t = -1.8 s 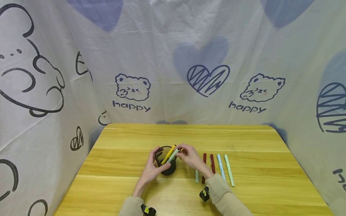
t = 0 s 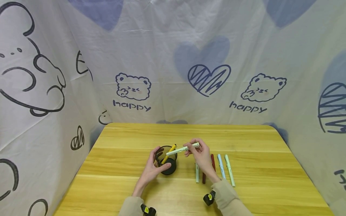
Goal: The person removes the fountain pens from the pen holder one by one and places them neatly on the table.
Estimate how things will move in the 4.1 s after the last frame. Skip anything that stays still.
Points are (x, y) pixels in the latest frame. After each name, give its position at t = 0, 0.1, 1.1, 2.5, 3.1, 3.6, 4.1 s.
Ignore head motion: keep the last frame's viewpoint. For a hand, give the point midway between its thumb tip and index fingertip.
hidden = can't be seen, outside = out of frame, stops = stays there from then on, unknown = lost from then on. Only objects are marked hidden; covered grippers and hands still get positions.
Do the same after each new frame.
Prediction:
pale green fountain pen: (183, 149) (184, 149) (205, 152) (234, 166) (239, 170) (240, 172) (240, 174)
right hand: (187, 142) (187, 143) (206, 145) (229, 152) (233, 155) (233, 159) (233, 160)

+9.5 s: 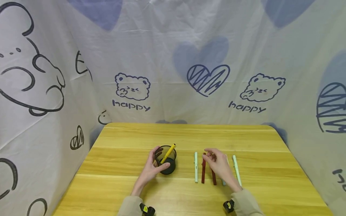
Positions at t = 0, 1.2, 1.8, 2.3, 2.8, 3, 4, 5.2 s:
yellow fountain pen: (168, 154) (168, 154) (169, 154) (170, 154) (172, 154) (174, 153) (178, 154) (196, 153)
right hand: (201, 151) (172, 144) (171, 146) (172, 147) (174, 145) (176, 144) (184, 145) (202, 145)

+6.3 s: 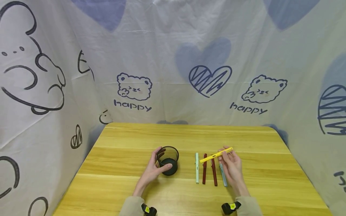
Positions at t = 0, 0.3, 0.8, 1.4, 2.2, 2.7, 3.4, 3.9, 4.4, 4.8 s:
yellow fountain pen: (216, 155) (220, 156) (232, 159) (244, 162) (248, 166) (248, 169) (248, 172) stops
right hand: (219, 148) (222, 149) (232, 149) (240, 150) (241, 153) (241, 154) (240, 159) (240, 161) stops

